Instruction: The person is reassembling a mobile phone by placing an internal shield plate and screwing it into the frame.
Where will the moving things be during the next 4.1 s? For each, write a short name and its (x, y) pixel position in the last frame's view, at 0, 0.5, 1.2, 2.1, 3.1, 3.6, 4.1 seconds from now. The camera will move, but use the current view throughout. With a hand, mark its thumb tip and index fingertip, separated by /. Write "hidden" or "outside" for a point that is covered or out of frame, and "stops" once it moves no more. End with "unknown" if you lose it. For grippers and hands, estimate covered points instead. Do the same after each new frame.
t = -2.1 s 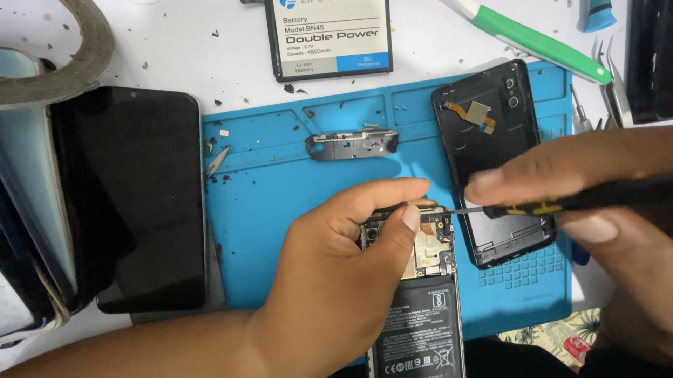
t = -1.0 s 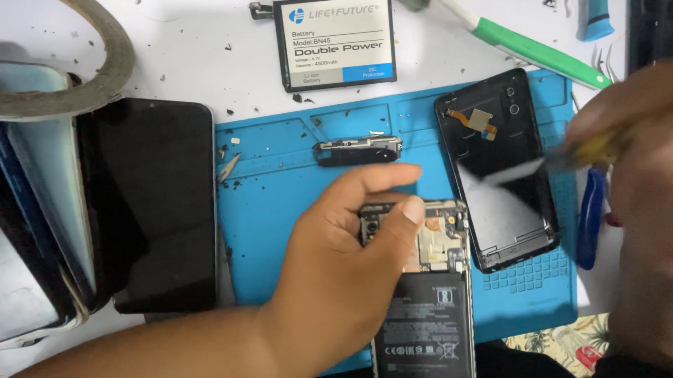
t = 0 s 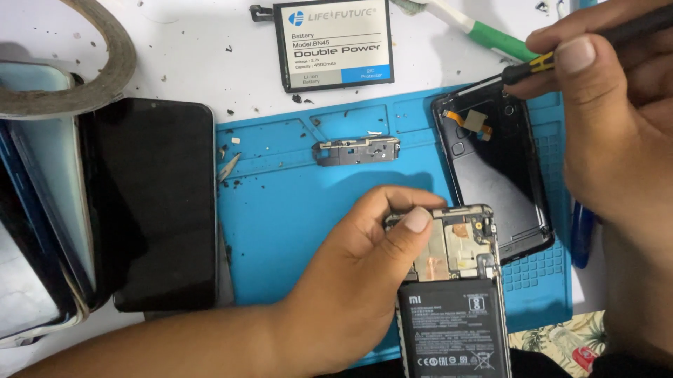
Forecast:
opened phone with exposed battery and circuit board: (448, 307) (445, 295) (440, 286) stops
black and yellow screwdriver: (559, 58) (572, 61) (549, 153) (543, 155) hidden hidden (544, 182)
left hand: (419, 211)/(441, 215) (429, 226)/(447, 203) (434, 243)/(443, 192) stops
right hand: (574, 30)/(548, 38) (606, 35)/(559, 39) (560, 106)/(521, 135) (555, 119)/(518, 136) unknown

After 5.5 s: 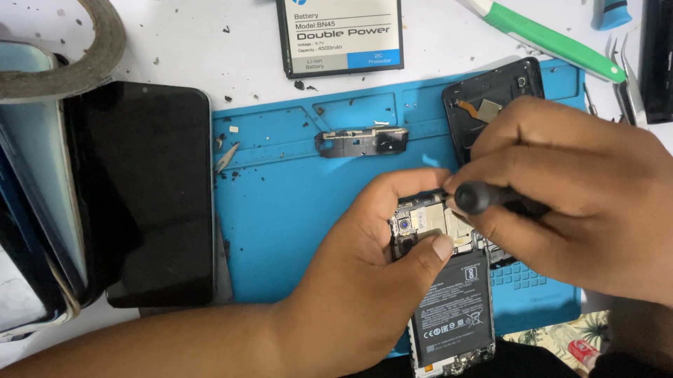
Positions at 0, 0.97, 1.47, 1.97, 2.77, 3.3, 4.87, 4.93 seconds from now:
black and yellow screwdriver: (496, 197) (481, 235) (479, 255) (635, 156) (576, 217) (562, 232) (668, 43) (648, 43)
left hand: (445, 239)/(450, 179) (443, 236)/(446, 170) (443, 234)/(442, 170) (444, 236)/(447, 171) (443, 234)/(446, 173) (442, 237)/(447, 178) (444, 242)/(436, 206) (446, 239)/(438, 206)
right hand: (465, 196)/(454, 188) (489, 230)/(457, 203) (484, 239)/(449, 205) (620, 157)/(587, 132) (564, 217)/(520, 180) (544, 257)/(513, 219) (641, 120)/(618, 86) (672, 90)/(633, 40)

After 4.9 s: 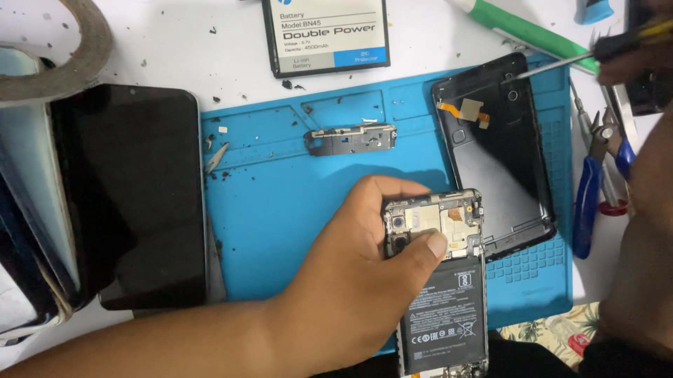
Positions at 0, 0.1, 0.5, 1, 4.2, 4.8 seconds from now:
black and yellow screwdriver: (654, 34) (631, 34) (565, 49) (596, 41) hidden (575, 140)
left hand: (434, 235)/(426, 200) (436, 232)/(428, 200) (442, 227)/(448, 203) (437, 224)/(444, 198) (439, 225)/(443, 176) (402, 185)/(454, 190)
right hand: (630, 111)/(606, 78) (656, 79)/(618, 31) (610, 14)/(553, 41) (642, 23)/(574, 19) unknown

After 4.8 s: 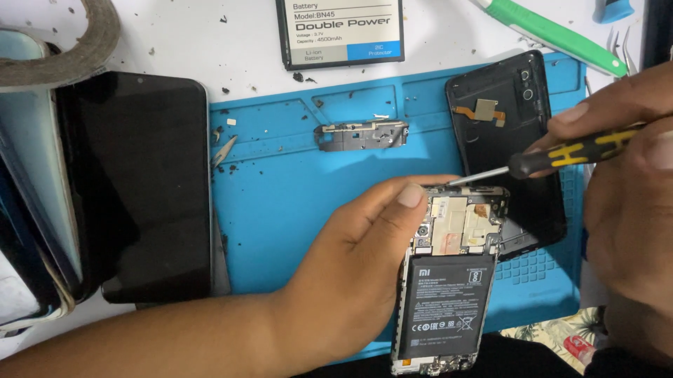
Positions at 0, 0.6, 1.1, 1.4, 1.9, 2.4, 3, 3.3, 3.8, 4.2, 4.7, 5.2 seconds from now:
opened phone with exposed battery and circuit board: (448, 281) (447, 281) (447, 278) (448, 281) (449, 287) (449, 286) (448, 285) (447, 284) (455, 288) (454, 287) (452, 275) (452, 262)
black and yellow screwdriver: (597, 146) (574, 168) (569, 193) (566, 209) (559, 239) (552, 234) (555, 215) (556, 214) (637, 53) (544, 70) (543, 69) (606, 132)
left hand: (417, 188)/(468, 194) (412, 187)/(462, 188) (418, 201)/(462, 182) (421, 202)/(470, 191) (423, 206)/(476, 193) (424, 205)/(471, 191) (422, 206)/(471, 199) (421, 206)/(468, 190) (424, 205)/(457, 178) (457, 248)/(457, 174) (453, 237)/(444, 197) (458, 241)/(466, 177)
right hand: (658, 129)/(577, 114) (612, 168)/(541, 132) unknown

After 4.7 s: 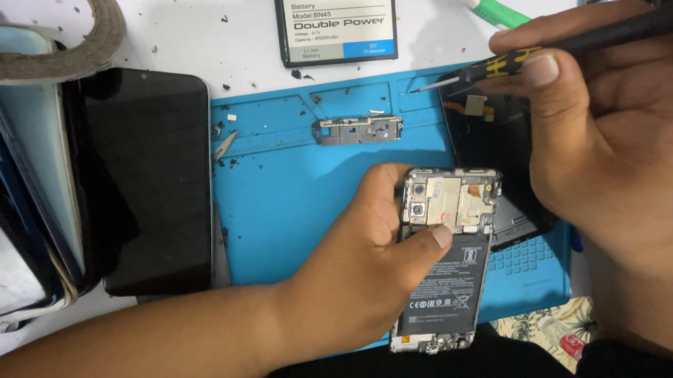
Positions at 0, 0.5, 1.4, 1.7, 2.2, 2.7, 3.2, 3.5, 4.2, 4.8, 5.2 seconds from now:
opened phone with exposed battery and circuit board: (445, 261) (444, 246) (445, 245) (444, 245) (457, 250) (459, 252) (460, 252) (459, 251) (458, 252) (461, 255) (472, 248)
black and yellow screwdriver: (526, 59) (587, 120) (534, 163) (538, 169) (555, 246) (567, 239) (566, 231) (555, 232) (556, 236) (565, 254) (627, 156)
left hand: (445, 224)/(436, 187) (449, 225)/(456, 165) (449, 229)/(457, 167) (449, 229)/(458, 164) (447, 249)/(480, 161) (446, 256)/(493, 168) (451, 251)/(479, 155) (452, 251)/(478, 153) (448, 256)/(482, 164) (449, 259)/(473, 160) (455, 243)/(474, 156)
right hand: (542, 39)/(505, 53) (625, 106)/(568, 102) (557, 143)/(509, 142) (565, 150)/(512, 152) (532, 233)/(543, 233) (541, 276)/(526, 212) (532, 189)/(566, 253) (561, 227)/(497, 178) (534, 242)/(490, 203) (564, 262)/(476, 235) (504, 176)/(492, 170)

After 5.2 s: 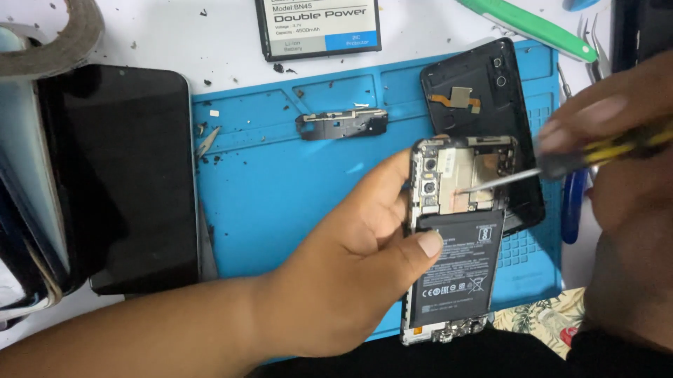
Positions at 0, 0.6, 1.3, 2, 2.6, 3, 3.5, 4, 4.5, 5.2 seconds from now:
opened phone with exposed battery and circuit board: (459, 239) (455, 264) (428, 214) (414, 198) (367, 207) (348, 281) (347, 251) (388, 241) (395, 248) (403, 265)
black and yellow screwdriver: (620, 145) (655, 110) (540, 122) (527, 111) (636, 64) (645, 72) (641, 71) (669, 21) (661, 27) (639, 21)
left hand: (440, 234)/(461, 146) (444, 222)/(479, 182) (401, 179)/(433, 136) (406, 187)/(392, 127) (298, 181)/(337, 149) (260, 283)/(250, 212) (334, 329)/(301, 267) (406, 357)/(378, 269) (401, 358)/(391, 286) (307, 152)/(343, 158)
right hand: (497, 167)/(486, 162) (646, 161)/(643, 79) (482, 169)/(482, 139) (466, 138)/(468, 95) outside/(583, 36) (655, 9)/(582, 46) (651, 0)/(591, 32) (629, 24)/outside (612, 38)/(599, 1) (599, 36)/outside

